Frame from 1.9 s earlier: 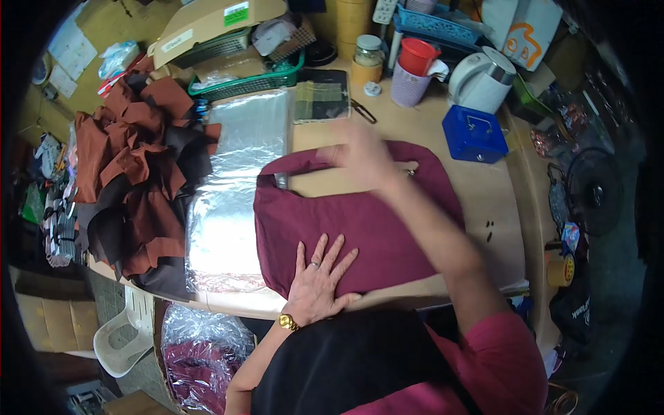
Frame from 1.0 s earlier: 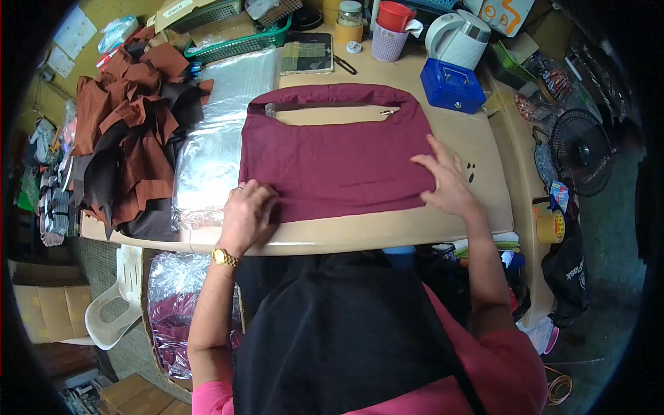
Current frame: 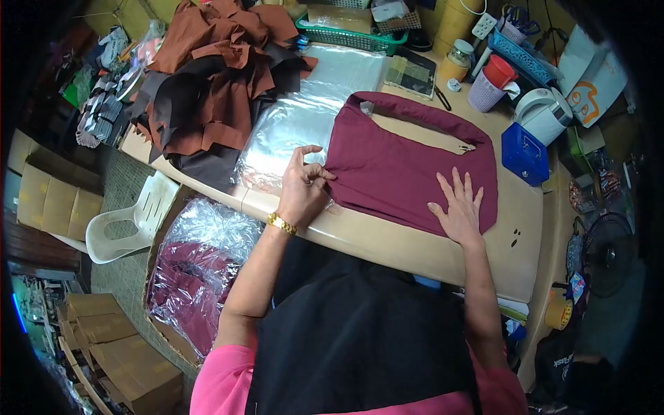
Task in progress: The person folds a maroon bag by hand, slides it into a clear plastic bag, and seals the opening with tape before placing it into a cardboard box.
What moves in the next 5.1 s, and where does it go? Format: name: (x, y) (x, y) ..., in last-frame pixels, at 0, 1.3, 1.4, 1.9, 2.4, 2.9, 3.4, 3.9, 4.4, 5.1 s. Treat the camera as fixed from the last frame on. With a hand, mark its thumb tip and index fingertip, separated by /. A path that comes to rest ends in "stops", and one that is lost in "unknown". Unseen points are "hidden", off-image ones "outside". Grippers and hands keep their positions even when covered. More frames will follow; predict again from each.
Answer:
maroon fabric shoulder bag: (410, 174) (423, 174) stops
clear plastic bag: (285, 140) (302, 132) (296, 140) (297, 132) (298, 131) (291, 134) (293, 135) (290, 143) (277, 157) (196, 213)
left hand: (322, 186)/(330, 177) (294, 133)/(277, 110) (303, 150)/(294, 128) (287, 128)/(282, 126) (273, 130)/(271, 108) (258, 129)/(253, 116) (247, 131)/(253, 126) (241, 178)/(255, 169) (204, 203)/(222, 194) (287, 237)/(282, 209)
right hand: (431, 206)/(442, 174) (271, 182)/(267, 175) (276, 215)/(270, 208) (271, 192)/(266, 177) (281, 142)/(288, 112) (263, 160)/(276, 117) (260, 161)/(272, 120) (243, 164)/(252, 138) (258, 163)/(272, 158) (249, 195)/(246, 205)

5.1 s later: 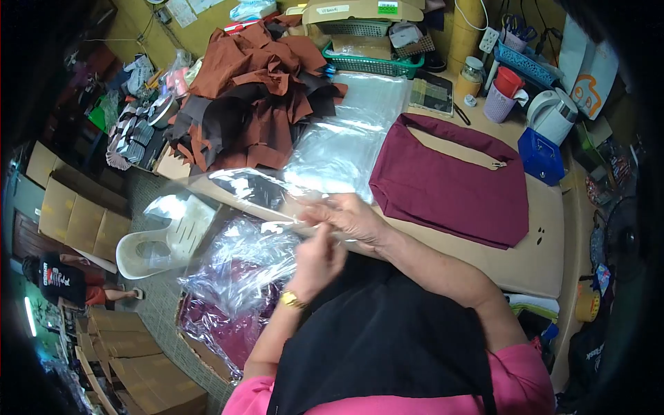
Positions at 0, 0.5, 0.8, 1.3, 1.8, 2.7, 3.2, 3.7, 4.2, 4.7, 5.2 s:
clear plastic bag: (249, 223) (382, 198) (404, 213) (408, 206) (412, 210) (453, 216) (456, 238) (440, 223) (439, 221) (418, 213) (439, 214)
left hand: (339, 242)/(335, 216) (427, 186)/(414, 142) (405, 199)/(386, 164) (448, 189)/(439, 183) (434, 181)/(417, 195) (433, 223)/(433, 210) (462, 247)/(459, 239) (393, 192)/(396, 195) (380, 182)/(378, 183) (348, 160)/(363, 163) (366, 193)/(374, 193)
right hand: (311, 199)/(305, 210) (453, 214)/(452, 214) (480, 212)/(478, 216) (485, 201)/(485, 201) (487, 193)/(487, 202) (542, 186)/(532, 192) (532, 179)/(522, 188) (520, 196)/(515, 196) (512, 213)/(502, 209) (494, 231)/(490, 231) (520, 190)/(504, 186)

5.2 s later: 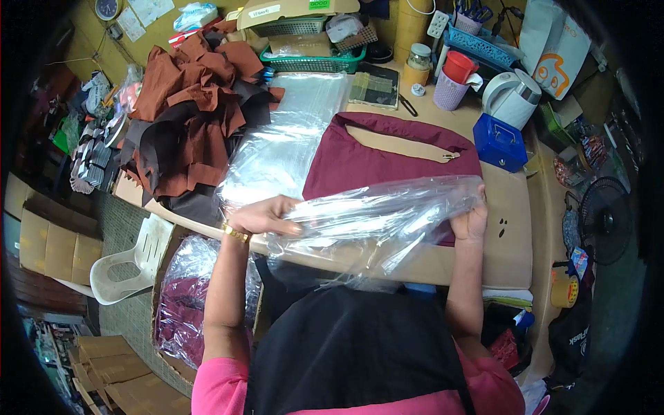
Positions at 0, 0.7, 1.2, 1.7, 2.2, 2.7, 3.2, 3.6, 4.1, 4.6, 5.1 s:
maroon fabric shoulder bag: (394, 174) (394, 174) (394, 174) (392, 185) (401, 190) (404, 192) (408, 191) (407, 204) (399, 198) (404, 194) (376, 200)
clear plastic bag: (373, 223) (320, 222) (350, 232) (282, 129) (306, 142) (341, 131) (337, 140) (300, 179) (299, 184) (252, 126) (331, 100)
left hand: (290, 208)/(302, 205) (227, 159)/(237, 172) (243, 229)/(263, 208) (310, 174)/(296, 145) (349, 184)/(338, 155) (404, 209)/(385, 169) (402, 224)/(388, 182) (272, 222)/(259, 190) (252, 230)/(251, 233) (212, 178)/(218, 126) (348, 153)/(402, 117)
right hand: (470, 187)/(450, 183) (416, 251)/(404, 248) (462, 217)/(441, 216) (394, 210)/(393, 178) (418, 219)/(432, 183) (429, 237)/(441, 203) (449, 224)/(442, 218) (397, 187)/(387, 175) (388, 174)/(381, 170) (420, 173)/(413, 159) (387, 153)/(382, 132)

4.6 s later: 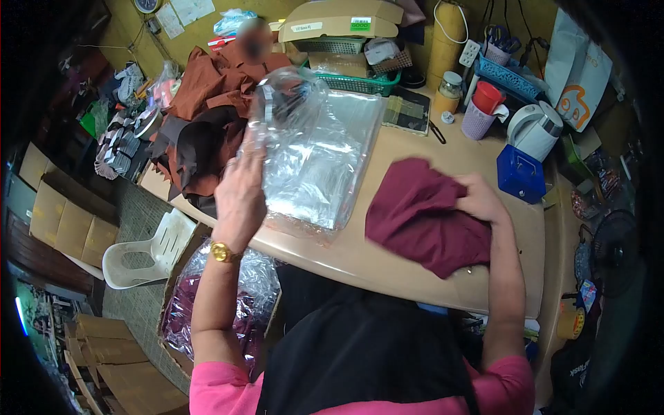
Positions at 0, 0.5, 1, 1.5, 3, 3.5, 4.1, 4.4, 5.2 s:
maroon fabric shoulder bag: (427, 218) (408, 225) (436, 184) (413, 216) (438, 207) (435, 213) (429, 212) (426, 207) (423, 201)
clear plastic bag: (296, 140) (375, 126) (435, 189) (426, 222) (442, 225) (434, 232) (436, 228) (432, 223) (428, 216)
left hand: (251, 184)/(263, 136) (385, 176)/(436, 148) (393, 271)/(420, 255) (384, 298)/(422, 300) (398, 276)/(409, 268) (361, 174)/(345, 158) (371, 157)/(369, 159) (370, 171)/(356, 161) (357, 154)/(358, 163)
right hand: (445, 200)/(440, 186) (418, 179)/(415, 159) (458, 147)/(455, 136) (385, 207)/(394, 176) (376, 191)/(382, 168) (373, 194)/(383, 165) (440, 171)/(459, 154) (434, 166)/(453, 149) (416, 244)/(418, 230)

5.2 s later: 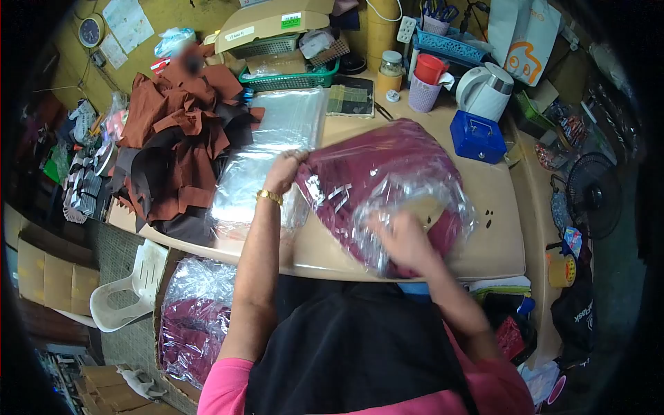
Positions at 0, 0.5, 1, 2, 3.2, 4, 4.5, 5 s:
maroon fabric shoulder bag: (379, 182) (276, 191) (282, 171) (305, 208) (299, 212) (280, 213) (265, 214) (280, 226)
clear plastic bag: (386, 195) (304, 182) (318, 146) (338, 209) (333, 213) (323, 205) (314, 197) (329, 223)
left hand: (303, 148)/(306, 157) (221, 233)/(227, 238) (229, 232)/(234, 235) (258, 131)/(241, 133) (295, 145)/(278, 128) unknown
right hand: (374, 225)/(375, 210) (447, 201)/(445, 195) (438, 135)/(435, 136) (435, 164)/(461, 158) (432, 196)/(449, 191) unknown

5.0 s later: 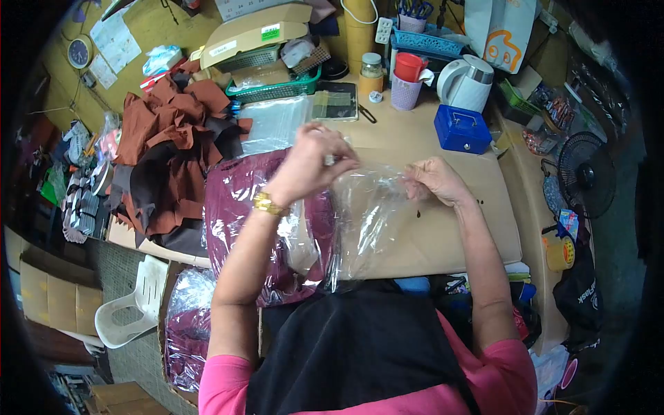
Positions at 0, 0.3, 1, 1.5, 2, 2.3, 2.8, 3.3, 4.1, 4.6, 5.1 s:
maroon fabric shoulder bag: (270, 228) (283, 236) (284, 226) (287, 223) (284, 225) (291, 224) (279, 218) (280, 217) (281, 215) stops
clear plastic bag: (316, 223) (313, 216) (307, 209) (309, 204) (305, 206) (312, 211) (301, 212) (302, 211) (299, 209) (295, 210) (301, 209)
left hand: (355, 166)/(352, 159) (268, 163)/(255, 154) (191, 163)/(190, 158) (175, 164)/(176, 159) (164, 165)/(168, 160) (227, 145)/(222, 131) (368, 186)/(362, 141) (359, 194)/(352, 201) (354, 215)/(361, 208) (359, 200)/(362, 188) (353, 205)/(363, 188)
right hand: (403, 168)/(402, 180) (428, 177)/(430, 179) (437, 198)/(436, 196) (443, 196)/(451, 189) (442, 187)/(451, 179) (466, 152)/(457, 149) (362, 176)/(365, 170) (382, 166)/(384, 169) (365, 176)/(366, 169) (359, 175)/(356, 169) (374, 176)/(375, 159)

